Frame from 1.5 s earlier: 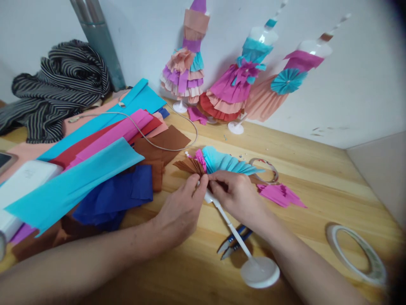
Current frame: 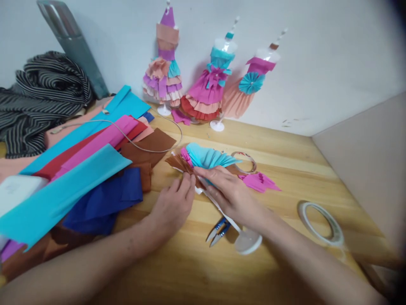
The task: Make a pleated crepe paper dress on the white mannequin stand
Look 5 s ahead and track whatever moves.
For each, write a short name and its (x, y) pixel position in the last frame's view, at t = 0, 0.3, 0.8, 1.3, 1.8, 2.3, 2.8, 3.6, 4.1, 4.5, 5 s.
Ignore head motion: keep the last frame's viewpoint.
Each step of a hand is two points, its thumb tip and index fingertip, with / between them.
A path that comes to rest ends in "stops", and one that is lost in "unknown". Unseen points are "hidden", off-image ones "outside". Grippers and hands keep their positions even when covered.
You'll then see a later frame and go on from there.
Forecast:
white mannequin stand with blue and pink pleated dress: (202, 186) (201, 185) (201, 186) (205, 188) (206, 179) (219, 158) (221, 155) (215, 154) (216, 154) (214, 155) (210, 156)
pleated brown crepe paper piece: (181, 164) (180, 165) (182, 167) (187, 170) (192, 150) (216, 131) (220, 135) (219, 140) (214, 140) (213, 136) (209, 141)
left hand: (185, 193)/(193, 177) (188, 193)/(195, 179) (184, 193)/(190, 189) (181, 182)/(184, 186) (188, 169)/(197, 169) (209, 130)/(214, 146) (221, 127)/(205, 113) (226, 123)/(213, 81) (221, 139)/(237, 104) (209, 126)/(225, 90) (201, 138)/(235, 90)
right hand: (209, 185)/(192, 171) (202, 181)/(189, 156) (203, 174)/(192, 153) (215, 200)/(219, 211) (209, 198)/(216, 209) (211, 177)/(214, 190) (208, 177)/(209, 188) (209, 176)/(205, 179) (208, 176)/(203, 177) (208, 176)/(201, 175) (206, 179)/(200, 178)

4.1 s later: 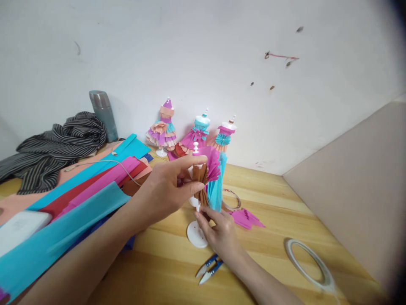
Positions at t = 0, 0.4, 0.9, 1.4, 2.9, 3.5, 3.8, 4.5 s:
white mannequin stand with blue and pink pleated dress: (202, 191) (200, 192) (198, 193) (195, 195) (206, 229) (200, 227) stops
pleated brown crepe paper piece: (200, 181) (199, 179) (196, 182) (194, 188) (187, 235) (184, 233) stops
left hand: (201, 183)/(209, 163) (194, 175)/(201, 156) (190, 182)/(205, 158) (188, 182)/(203, 178) (174, 241)/(173, 237) (175, 233)/(179, 232) (174, 233)/(175, 238) (175, 233)/(174, 230)
right hand: (199, 211)/(195, 212) (199, 211)/(194, 210) (197, 214)/(192, 212) (196, 216)/(191, 214) (224, 235)/(229, 243) (194, 235)/(198, 239) stops

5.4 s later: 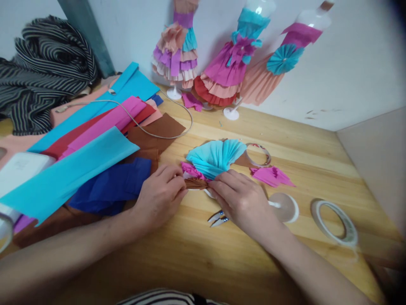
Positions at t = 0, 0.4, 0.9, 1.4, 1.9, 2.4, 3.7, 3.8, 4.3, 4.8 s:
left hand: (184, 185)/(183, 192) (186, 184)/(182, 196) (186, 184)/(184, 194) (195, 185)/(193, 189) (191, 182)/(188, 192) (190, 185)/(189, 190) (194, 187)/(191, 191) (193, 187)/(189, 193) (201, 196)/(189, 192) (192, 192)/(193, 193)

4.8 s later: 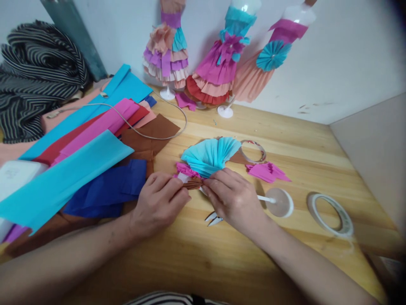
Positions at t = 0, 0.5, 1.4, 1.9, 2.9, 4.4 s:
pleated brown crepe paper piece: (193, 184) (195, 183) (197, 186) (197, 186) (198, 185) (202, 185)
left hand: (188, 193)/(188, 194) (191, 179)/(183, 186) (199, 194)/(200, 177) (198, 190)/(196, 182) (188, 181)/(199, 178) (192, 193)/(197, 189)

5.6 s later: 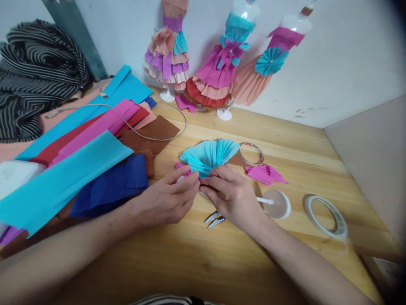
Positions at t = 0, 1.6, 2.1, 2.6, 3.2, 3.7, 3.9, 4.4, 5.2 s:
pleated brown crepe paper piece: hidden (187, 186) (185, 187) (186, 187) (186, 187) (187, 186) (186, 187) (186, 188) (188, 196)
left hand: (190, 196)/(197, 189) (160, 192)/(153, 201) (188, 206)/(197, 182) (194, 217)/(203, 198) (187, 206)/(198, 185) (182, 205)/(197, 186) (183, 205)/(197, 185) (188, 204)/(197, 185) (194, 214)/(209, 196)
right hand: (203, 184)/(199, 184) (201, 183)/(206, 193) (201, 182)/(206, 192) (202, 184)/(204, 190) (202, 185)/(204, 189) (206, 186)/(202, 186) (208, 187)/(207, 185) (209, 184)/(209, 190) (211, 190)/(212, 198)

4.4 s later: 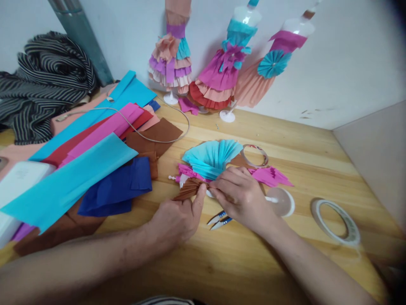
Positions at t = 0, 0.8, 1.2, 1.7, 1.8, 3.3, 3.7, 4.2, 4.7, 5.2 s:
pleated brown crepe paper piece: (189, 189) (191, 197) (189, 189) (189, 188) (189, 187) (188, 183) stops
left hand: (191, 206)/(200, 186) (197, 216)/(212, 198) (194, 210)/(203, 191) (193, 207)/(202, 186) (193, 207)/(202, 186) (193, 202)/(200, 180) (191, 201)/(199, 181) (188, 202)/(201, 182) stops
right hand: (212, 186)/(212, 191) (213, 192)/(215, 200) (209, 185)/(210, 191) (209, 184)/(210, 191) (209, 183)/(210, 190) (227, 192)/(220, 191) (217, 188)/(214, 191) (221, 186)/(213, 185) (216, 190)/(209, 188) (214, 190)/(207, 184)

